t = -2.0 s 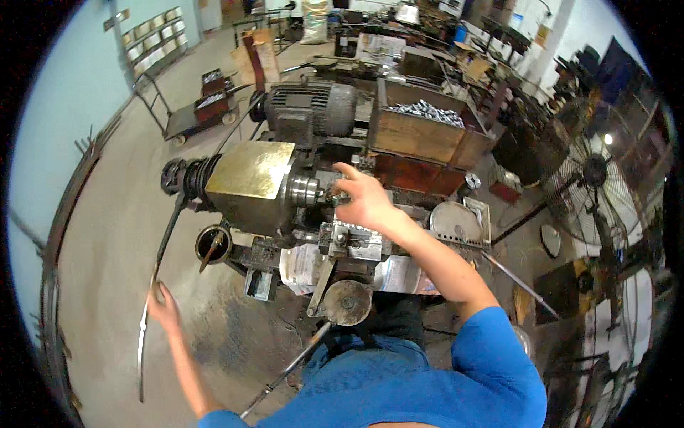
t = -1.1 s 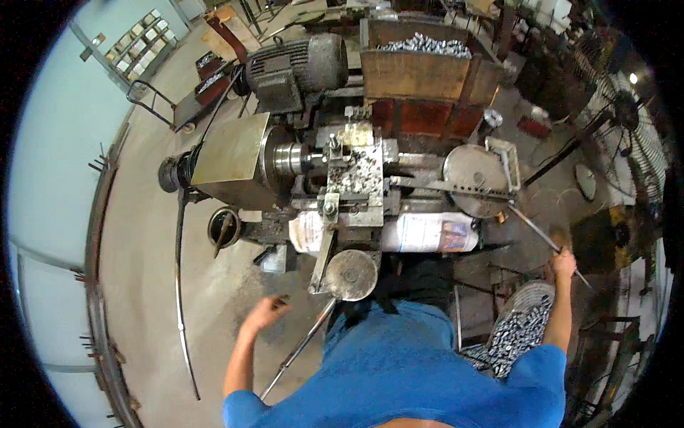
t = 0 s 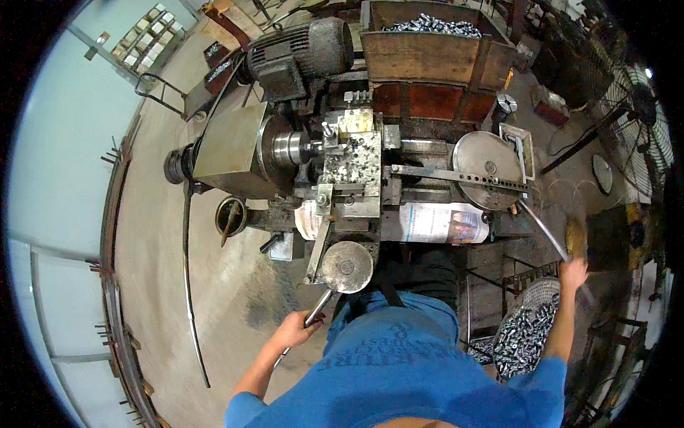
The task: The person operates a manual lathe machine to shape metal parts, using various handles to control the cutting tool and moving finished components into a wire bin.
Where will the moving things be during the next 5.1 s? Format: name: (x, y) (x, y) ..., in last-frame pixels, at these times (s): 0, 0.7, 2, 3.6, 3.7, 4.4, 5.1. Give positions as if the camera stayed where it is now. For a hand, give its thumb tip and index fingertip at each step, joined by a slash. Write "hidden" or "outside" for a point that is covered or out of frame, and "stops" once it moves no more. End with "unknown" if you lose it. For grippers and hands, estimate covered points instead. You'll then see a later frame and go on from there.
long curved clamp lever: (187, 285) (187, 285) (203, 270) (202, 273) (204, 268) (209, 283) (175, 275)
steel feed lever with large disc: (556, 246) (568, 235) stops
small metal cylinder: hidden hidden hidden (548, 251) (529, 220) (317, 139) (308, 137)
left hand: (319, 327)/(319, 321) (279, 242)/(269, 244) (218, 280)/(212, 286) (214, 271)/(216, 270) (215, 271)/(216, 270) (222, 296)/(211, 291) (175, 290)/(174, 286)
right hand: (566, 260)/(574, 256) (494, 281)/(500, 269) (320, 162)/(322, 153) (544, 268)/(543, 254) (532, 257)/(529, 240) (322, 164)/(321, 152) (301, 152)/(304, 144)

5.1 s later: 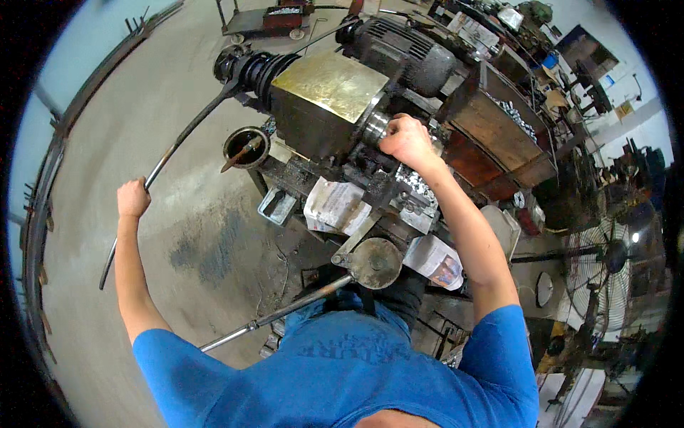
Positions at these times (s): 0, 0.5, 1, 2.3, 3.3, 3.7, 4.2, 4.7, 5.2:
long curved clamp lever: (153, 174) (164, 191) (164, 191) (164, 191) (164, 191) (164, 191) (196, 192) (186, 180) (181, 168)
steel feed lever with large disc: (529, 312) (529, 312) (512, 311) (519, 307) stops
metal tool carriage: (415, 187) (415, 187) (415, 187) (427, 177) (421, 180) stops
left hand: (141, 191)/(142, 187) (261, 212)/(259, 202) (254, 241)/(257, 230) (296, 305)/(296, 300) (268, 206)/(259, 201) (173, 161)/(167, 159) (202, 211)/(193, 210) (189, 192)/(188, 193) (191, 181)/(188, 181)
right hand: (389, 141)/(390, 135) (492, 242)/(494, 231) (509, 326)/(521, 321) (516, 313)/(531, 309) (489, 282)/(496, 267) (389, 163)/(392, 152) (419, 148)/(425, 145) (522, 214)/(532, 196) (454, 370)/(459, 371)

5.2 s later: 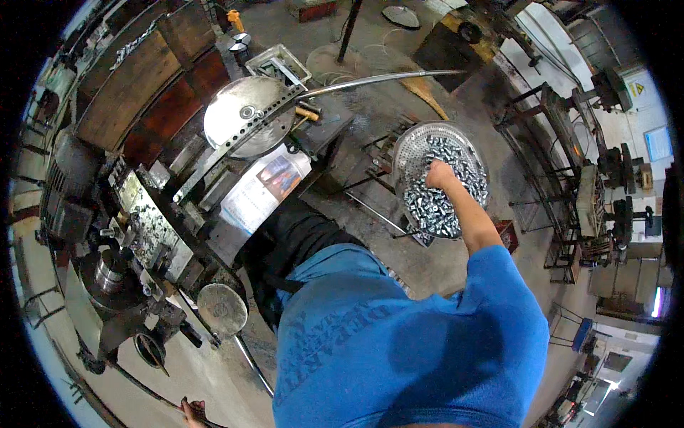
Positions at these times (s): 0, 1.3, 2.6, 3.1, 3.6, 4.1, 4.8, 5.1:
long curved clamp lever: (171, 404) (198, 410) (188, 425) stops
jointed steel lever with small disc: (256, 369) (256, 369) (256, 369) (256, 369) (268, 377) stops
steel feed lever with large disc: (385, 77) (385, 77) (385, 77) (381, 76) (380, 139) (370, 157) (373, 74) (375, 78)
metal tool carriage: (147, 219) (147, 219) (147, 219) (147, 219) (141, 239) (143, 234) (150, 234) (150, 234)
small metal cylinder: (430, 165) (118, 242) (123, 247) stops
left hand: (180, 396)/(182, 397) (217, 410)/(205, 415) (192, 364)/(185, 365) (203, 348)/(194, 344) (278, 370)/(275, 365) (273, 370)/(269, 361) (242, 357)/(243, 348) (197, 337)/(191, 344)
right hand: (428, 179)/(433, 171) (141, 256)/(133, 245) (160, 211)/(142, 203) (382, 85)/(377, 64) (412, 161)/(415, 145) (400, 189)/(406, 172) (361, 102)/(366, 70) (358, 178)/(352, 160)

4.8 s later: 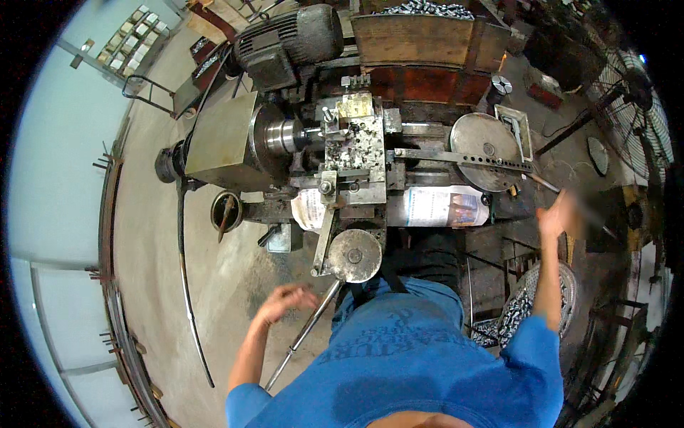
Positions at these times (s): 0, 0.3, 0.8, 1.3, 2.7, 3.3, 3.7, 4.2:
long curved clamp lever: (185, 284) (185, 284) (185, 284) (185, 284) (196, 259) (197, 273) (206, 273) (210, 282)
small metal cylinder: hidden hidden hidden hidden hidden (535, 299) (532, 221) (311, 125)
left hand: (303, 293)/(307, 287) (272, 241)/(261, 240) (279, 242)/(271, 245) (236, 240)/(230, 234) (209, 272)/(208, 273) (207, 272)/(207, 274) (217, 274)/(218, 274) (226, 298)/(215, 296)
right hand: (544, 210)/(565, 191) (500, 260)/(507, 244) (516, 238)/(517, 222) (354, 159)/(345, 139) (563, 208)/(568, 196) (538, 296)/(543, 294) (532, 246)/(530, 230) (325, 153)/(323, 141)

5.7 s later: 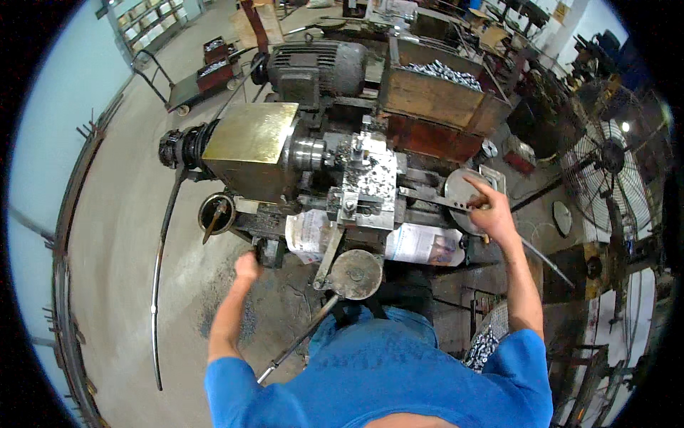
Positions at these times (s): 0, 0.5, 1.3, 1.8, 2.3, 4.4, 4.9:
long curved clamp lever: (157, 276) (157, 276) (157, 276) (157, 276) (157, 276) (168, 248) (183, 259)
steel feed lever with large disc: (544, 258) (535, 257) (490, 286) (540, 252) stops
left hand: (259, 262)/(253, 253) (251, 287)/(248, 275) (299, 337)/(303, 330) (304, 324)/(306, 319) (262, 251)/(252, 255) (186, 254)/(185, 255) (192, 263)/(188, 265)
right hand: (475, 211)/(467, 178) (530, 272)/(540, 257) (486, 318)/(496, 313) (528, 251)/(541, 241) (461, 302)/(467, 291) (520, 317)/(524, 317) (504, 329)/(506, 330)

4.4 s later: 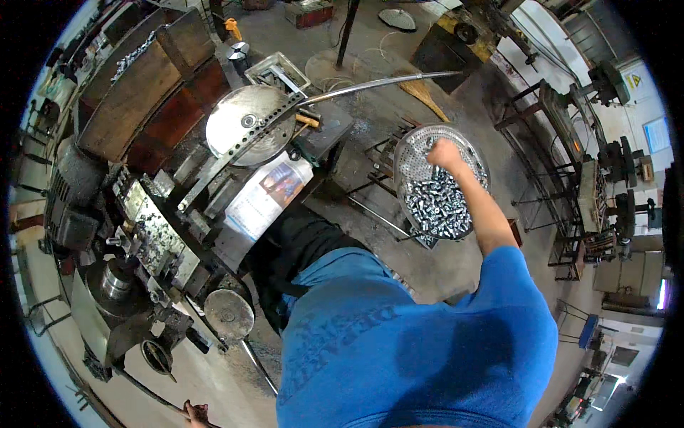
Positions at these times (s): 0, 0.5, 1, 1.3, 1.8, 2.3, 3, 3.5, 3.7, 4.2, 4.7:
long curved clamp lever: (174, 409) (182, 407) (186, 410) (196, 416) (190, 410) (177, 426) outside stops
jointed steel lever with small disc: (260, 369) (260, 369) (260, 369) (260, 369) (260, 369) (260, 369) (260, 369) (277, 376) (277, 370) (277, 368) (287, 368)
steel feed lever with large disc: (379, 80) (379, 80) (379, 80) (379, 80) (379, 80) (379, 80) (382, 83) (378, 137) (356, 150) (370, 130) (386, 85)
metal tool carriage: (153, 228) (153, 228) (153, 228) (153, 228) (153, 228) (153, 228) (153, 228) (149, 242) (151, 237) (161, 231) (172, 212)
small metal cylinder: (431, 156) (434, 163) (198, 180) (125, 247) (122, 249) (123, 253) (130, 253) stops
left hand: (182, 399)/(184, 398) (187, 403)/(190, 404) (194, 402)/(193, 403) (215, 411)/(203, 418) (218, 413)/(209, 418) outside (204, 346)/(198, 346) (282, 371)/(268, 365) (277, 362)/(272, 359) (277, 365)/(272, 357) (201, 344)/(196, 349)
right hand: (428, 145)/(434, 141) (429, 160)/(432, 157) (233, 202)/(197, 201) (143, 263)/(136, 256) (130, 277)/(125, 263) (131, 274)/(126, 269) (346, 97)/(336, 78) (408, 157)/(409, 142) (402, 185)/(405, 170) (405, 145)/(406, 129) (362, 131)/(363, 100)

